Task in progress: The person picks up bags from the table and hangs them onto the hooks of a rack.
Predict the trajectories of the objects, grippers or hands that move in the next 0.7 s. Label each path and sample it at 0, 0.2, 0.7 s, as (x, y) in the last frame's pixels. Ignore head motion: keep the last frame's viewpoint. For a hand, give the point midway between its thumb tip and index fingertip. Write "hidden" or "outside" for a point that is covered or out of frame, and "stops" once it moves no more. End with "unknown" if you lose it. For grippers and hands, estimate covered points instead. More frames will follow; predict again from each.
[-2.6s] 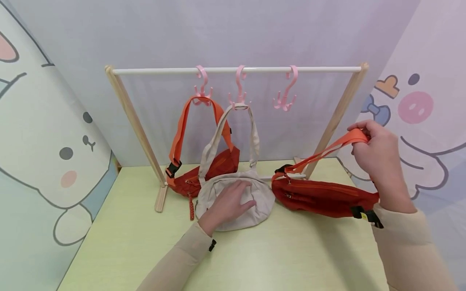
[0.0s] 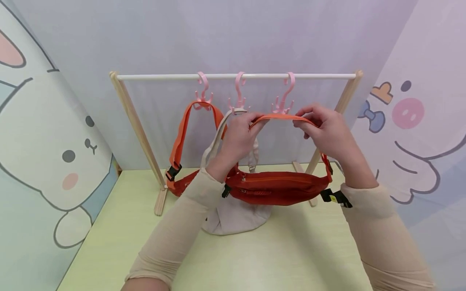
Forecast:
red waist bag with orange strap: (278, 188) (278, 186) (277, 175)
left hand: (270, 119) (267, 111) (262, 98)
right hand: (297, 120) (299, 113) (302, 102)

